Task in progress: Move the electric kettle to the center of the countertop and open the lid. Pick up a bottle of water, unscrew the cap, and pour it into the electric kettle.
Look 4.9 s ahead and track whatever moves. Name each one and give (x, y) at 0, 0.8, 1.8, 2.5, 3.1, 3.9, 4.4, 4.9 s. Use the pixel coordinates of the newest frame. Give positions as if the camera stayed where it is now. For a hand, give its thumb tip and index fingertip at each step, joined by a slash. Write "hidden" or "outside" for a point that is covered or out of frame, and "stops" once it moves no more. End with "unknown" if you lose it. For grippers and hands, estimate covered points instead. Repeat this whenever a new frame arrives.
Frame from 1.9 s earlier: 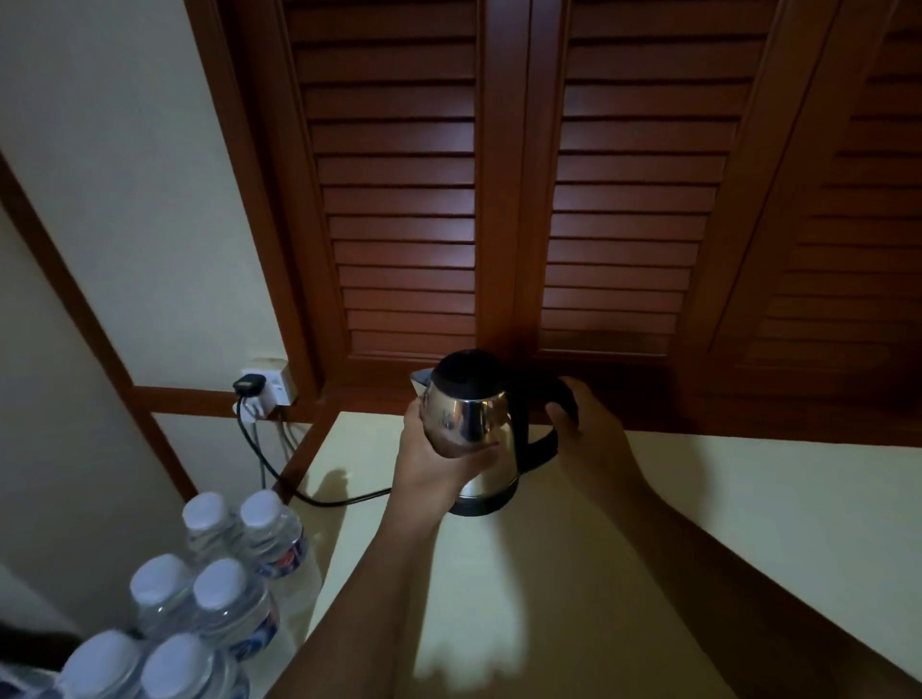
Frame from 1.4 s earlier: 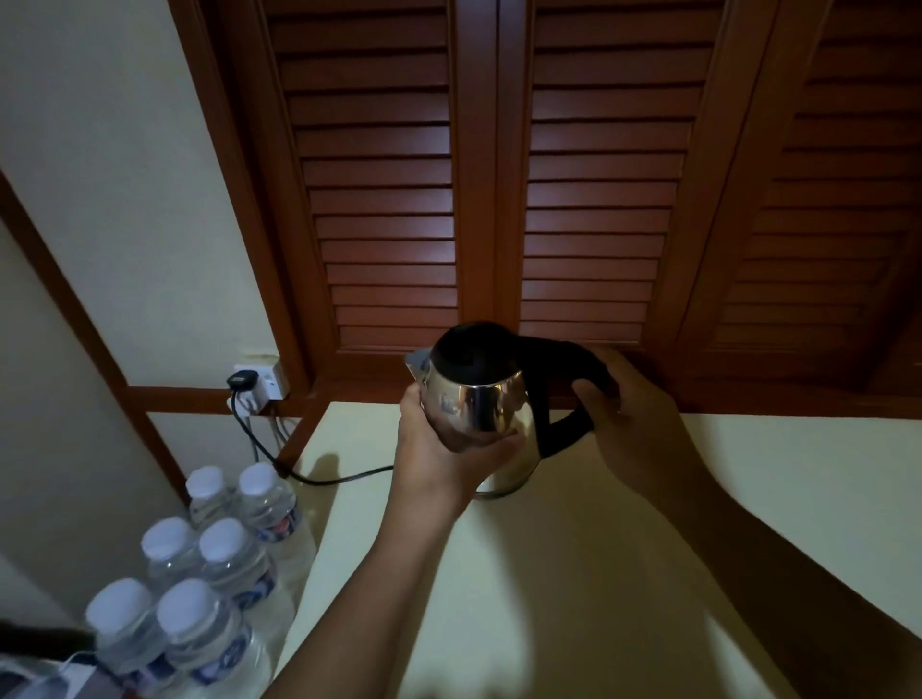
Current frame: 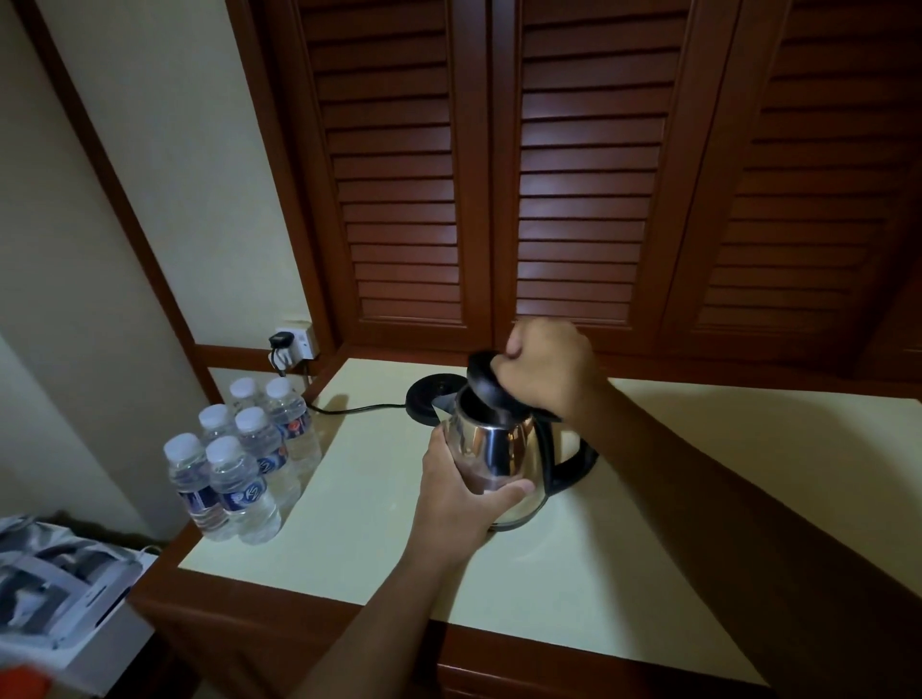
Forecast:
small clear water bottle: (244, 491) (244, 491) (252, 491) (371, 470) (446, 495) (452, 509) (437, 448) (432, 380)
white bottle cap: (223, 448) (223, 448) (221, 449) (326, 418) (429, 425) hidden hidden hidden
left hand: (535, 491)/(469, 423) (480, 502)/(468, 455) (167, 529)/(164, 497) (381, 505)/(354, 446) (428, 531)/(434, 464) (441, 553)/(440, 485) (431, 491)/(426, 429) (420, 410)/(436, 363)
right hand: (500, 358)/(512, 360) (529, 513)/(539, 463) (195, 462)/(232, 444) (291, 413)/(338, 439) (456, 441)/(400, 415) (551, 559)/(555, 565) (522, 556)/(583, 511) (522, 556)/(579, 510)

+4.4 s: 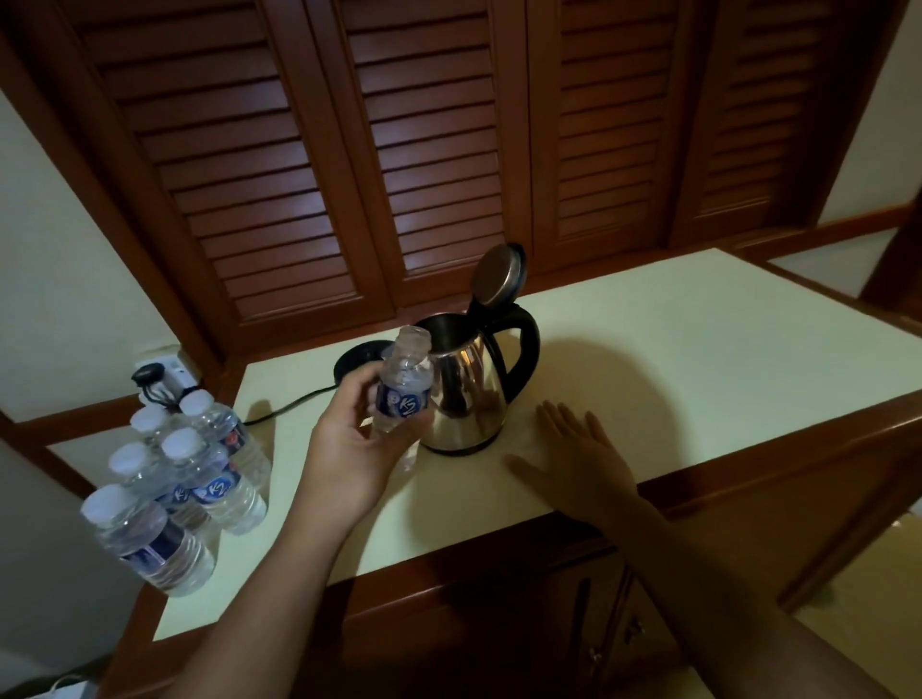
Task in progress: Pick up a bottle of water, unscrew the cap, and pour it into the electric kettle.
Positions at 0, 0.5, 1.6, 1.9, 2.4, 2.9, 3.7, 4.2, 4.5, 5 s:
small clear water bottle: (403, 392) (368, 332) (389, 307) (395, 311) (401, 317) (386, 342) (381, 472) (379, 483) (380, 491) (432, 453)
white bottle cap: hidden hidden hidden hidden hidden (515, 414) (441, 438) (434, 432) (431, 432) (595, 317)
left hand: (426, 420)/(398, 367) (378, 359)/(376, 310) (369, 315)/(409, 279) (369, 315)/(414, 278) (383, 332)/(415, 278) (403, 352)/(383, 317) (386, 494)/(387, 441) (367, 476)/(393, 459) (374, 467)/(400, 479) (420, 429)/(451, 435)
right hand: (511, 453)/(540, 401) (510, 454)/(537, 402) (520, 447)/(521, 412) (523, 445)/(518, 422) (525, 445)/(520, 418) (509, 427)/(511, 407) (447, 449)/(433, 415) (449, 435)/(429, 410) (442, 429)/(427, 410) (472, 380)/(515, 427)

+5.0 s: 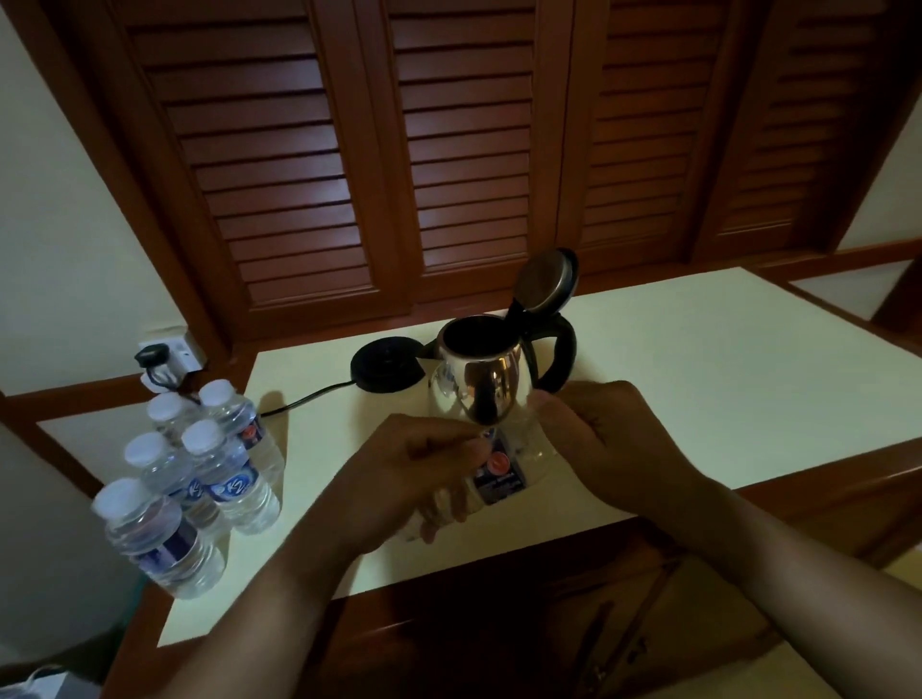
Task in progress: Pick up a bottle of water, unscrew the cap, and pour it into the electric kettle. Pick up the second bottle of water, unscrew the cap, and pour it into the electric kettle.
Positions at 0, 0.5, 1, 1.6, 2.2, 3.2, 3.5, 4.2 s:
small clear water bottle: (490, 468) (656, 377) (772, 275) (757, 238) stops
white bottle cap: (663, 328) (746, 266) (796, 229) (770, 205) stops
left hand: (478, 442)/(503, 448) (661, 403)/(634, 361) (778, 293)/(766, 272) (764, 251)/(749, 237) (750, 257)/(724, 241) (443, 530)/(402, 489) (236, 573)/(173, 562) (214, 541)/(134, 548)
right hand: (535, 392)/(576, 445) (679, 310)/(681, 349) (815, 230)/(789, 228) (805, 271)/(770, 278) (806, 263)/(765, 276) (489, 520)/(447, 482) (329, 567)/(312, 506) (317, 555)/(304, 496)

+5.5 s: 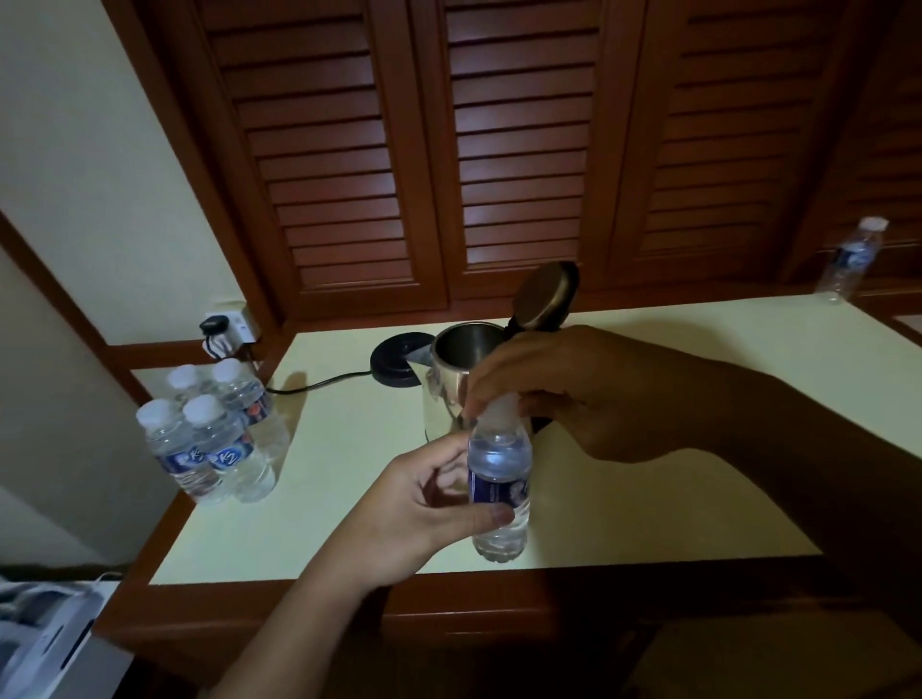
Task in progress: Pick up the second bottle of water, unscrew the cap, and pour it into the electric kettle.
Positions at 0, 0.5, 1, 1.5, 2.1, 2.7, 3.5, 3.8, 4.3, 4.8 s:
small clear water bottle: (498, 483) (487, 476) (472, 476) (465, 456) (403, 357) (412, 333) (426, 324) (432, 317) (429, 323) (463, 504)
white bottle cap: (498, 408) (514, 396) (532, 448) (543, 478) (541, 476) (541, 476) (541, 476) (542, 475) (550, 471) (523, 484)
left hand: (502, 510)/(507, 448) (495, 510)/(488, 439) (491, 498)/(465, 431) (482, 479)/(458, 412) (418, 380)/(404, 314) (399, 339)/(425, 282) (409, 330)/(438, 283) (408, 320)/(443, 284) (405, 334)/(428, 281) (445, 512)/(450, 471)
right hand: (527, 406)/(467, 402) (511, 409)/(475, 375) (534, 481)/(543, 474) (537, 488)/(551, 480) (526, 496)/(561, 431) (526, 492)/(554, 431) (536, 484)/(532, 454) (538, 486)/(532, 461) (546, 489)/(542, 458) (509, 515)/(514, 473)

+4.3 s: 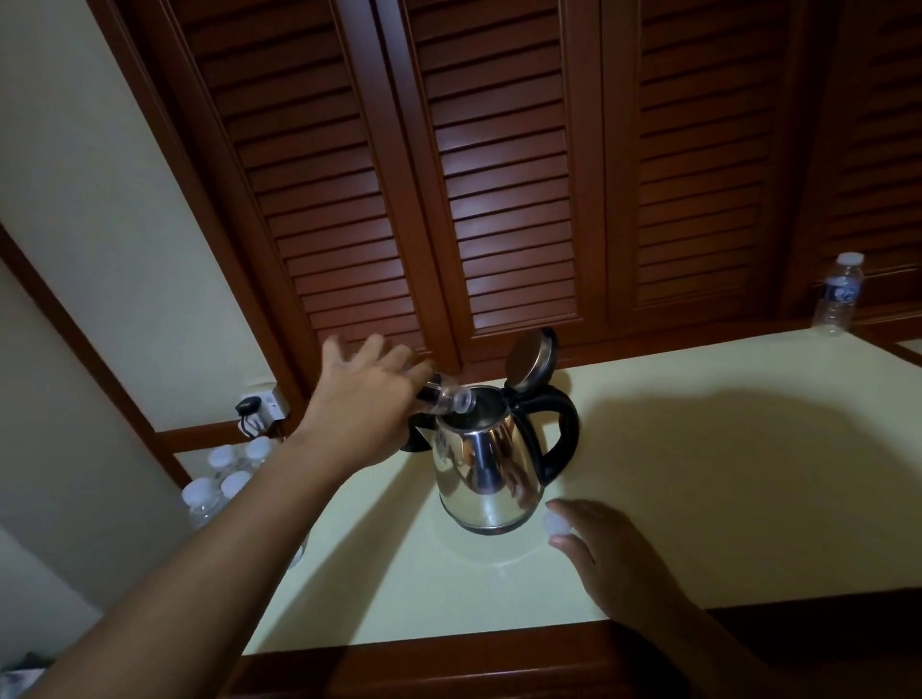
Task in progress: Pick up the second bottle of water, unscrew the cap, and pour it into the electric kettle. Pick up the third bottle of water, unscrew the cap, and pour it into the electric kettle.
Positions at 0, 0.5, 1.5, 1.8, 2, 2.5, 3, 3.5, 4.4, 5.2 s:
small clear water bottle: (428, 392) (465, 554) (488, 579) (546, 521) (615, 477) (817, 361) (842, 310) (812, 303) stops
white bottle cap: (556, 523) (521, 534) (552, 528) (663, 446) (724, 401) (844, 312) (848, 268) (820, 267) stops
left hand: (410, 403)/(427, 355) (450, 565)/(455, 527) (481, 536)/(495, 571) (540, 484)/(533, 520) (603, 465)/(606, 448) (823, 393)/(830, 354) (850, 326)/(837, 301) (819, 315)/(802, 290) (777, 367)/(751, 349) (381, 610)/(346, 569)
right hand: (555, 542)/(550, 511) (513, 567)/(517, 526) (563, 535)/(543, 502) (597, 444)/(633, 503) (661, 408)/(685, 475) (850, 305)/(837, 336) (903, 319)/(888, 312) (916, 328)/(864, 340) (805, 372)/(780, 345) (440, 608)/(408, 562)

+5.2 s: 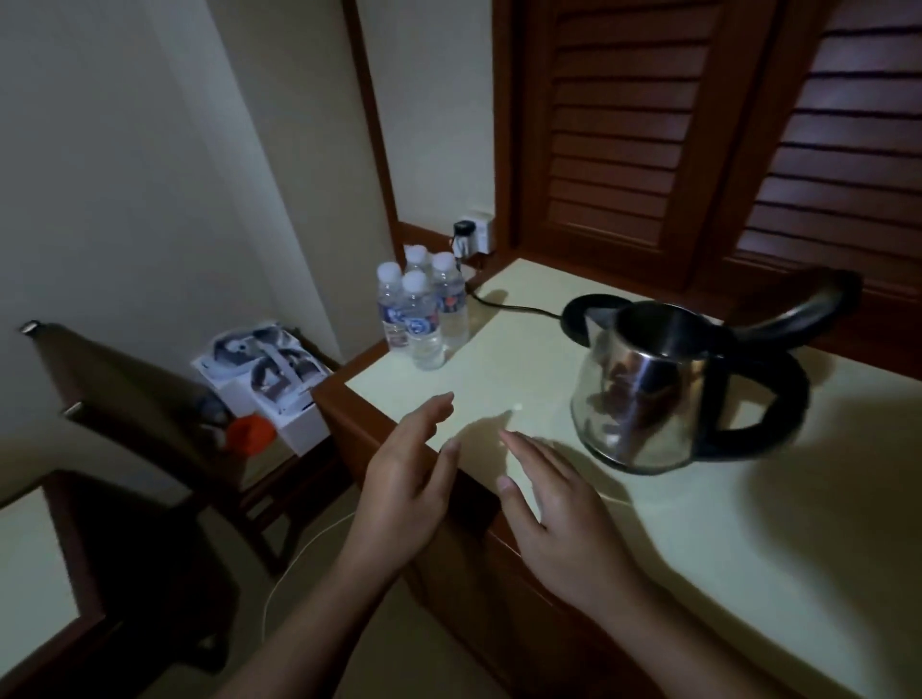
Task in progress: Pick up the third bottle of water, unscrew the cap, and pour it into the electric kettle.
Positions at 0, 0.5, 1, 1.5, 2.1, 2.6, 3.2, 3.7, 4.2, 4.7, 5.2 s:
small clear water bottle: (422, 321) (406, 311) (425, 331) (466, 401) (547, 428) (618, 456) (586, 438) (568, 374) (579, 302) (599, 284) (616, 283)
white bottle cap: (415, 281) (402, 278) (425, 297) (472, 356) (570, 367) (708, 428) (683, 505) stops
left hand: (459, 443)/(451, 394) (423, 319)/(388, 297) (446, 337)/(415, 314) (494, 424)/(473, 378) (551, 447)/(566, 407) (615, 483)/(639, 445) (587, 461)/(603, 419) (577, 396)/(584, 347) (573, 331)/(581, 270) (581, 295)/(633, 239) (582, 288)/(654, 242)
right hand: (504, 478)/(501, 424) (441, 422)/(464, 383) (465, 385)/(470, 358) (443, 355)/(476, 341) (594, 384)/(545, 343) (702, 446)/(701, 411) (682, 530)/(683, 519) (648, 520)/(742, 487) (646, 518)/(729, 497) (649, 521)/(724, 506) (659, 512)/(739, 484)

